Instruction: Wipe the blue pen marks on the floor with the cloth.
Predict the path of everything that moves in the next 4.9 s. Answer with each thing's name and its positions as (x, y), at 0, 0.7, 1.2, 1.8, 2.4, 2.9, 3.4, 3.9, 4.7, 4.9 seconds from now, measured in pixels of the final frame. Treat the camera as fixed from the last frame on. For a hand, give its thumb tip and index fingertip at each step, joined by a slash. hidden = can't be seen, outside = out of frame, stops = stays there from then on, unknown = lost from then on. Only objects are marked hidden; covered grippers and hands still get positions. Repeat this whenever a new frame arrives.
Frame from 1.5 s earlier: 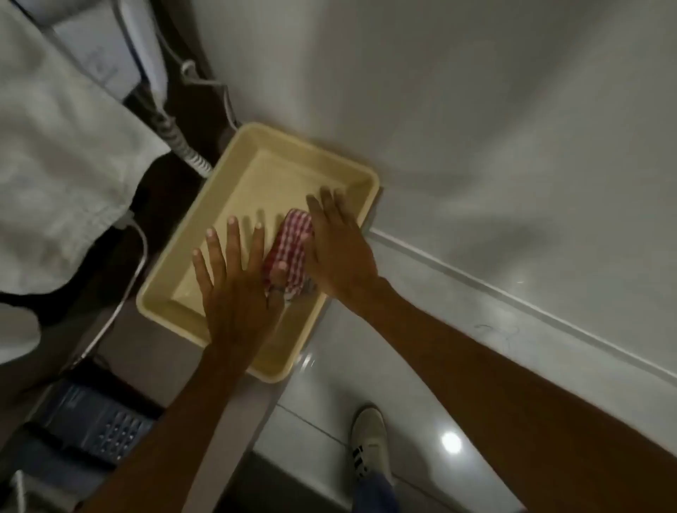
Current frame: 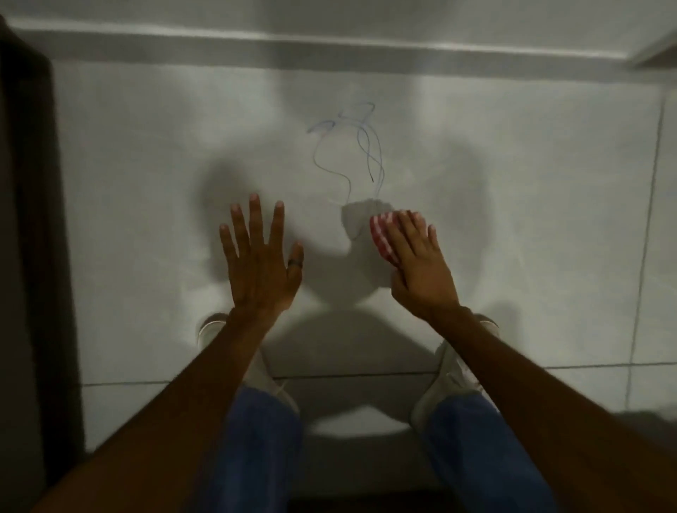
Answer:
red and white checkered cloth: (398, 239) (404, 209) (395, 189) (354, 226) (370, 194) (378, 156) (380, 109) (332, 117) (333, 169) (370, 177)
left hand: (299, 242)/(274, 201) (304, 222)/(285, 190) stops
right hand: (398, 270)/(393, 221) (389, 227)/(404, 192) (379, 202)/(387, 165) (347, 244)/(347, 208) (354, 209)/(362, 170) (364, 169)/(372, 130) (357, 121)/(370, 83) (320, 132)/(325, 90) (320, 185)/(323, 145) (352, 193)/(357, 156)

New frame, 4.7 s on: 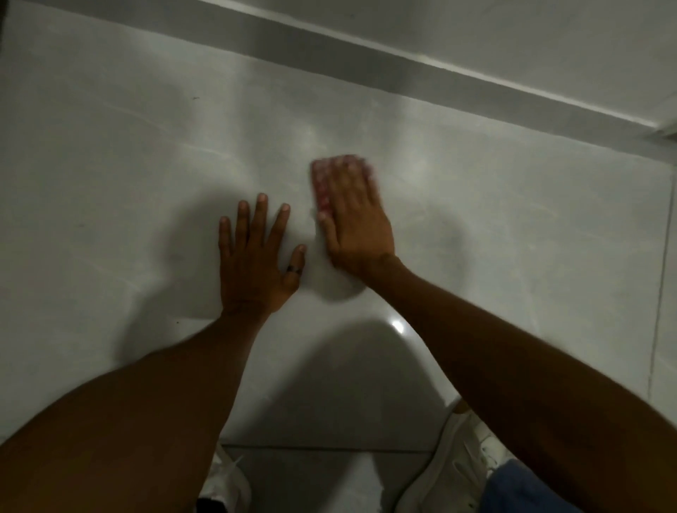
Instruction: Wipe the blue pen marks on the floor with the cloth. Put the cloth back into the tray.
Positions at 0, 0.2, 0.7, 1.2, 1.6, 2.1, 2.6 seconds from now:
red and white checkered cloth: (343, 187) (384, 204) (331, 197) (413, 243) (399, 184) hidden hidden
right hand: (324, 204)/(335, 158) (360, 219)/(372, 178) (313, 219)/(312, 172) (400, 263)/(393, 224) (385, 203)/(381, 155) unknown

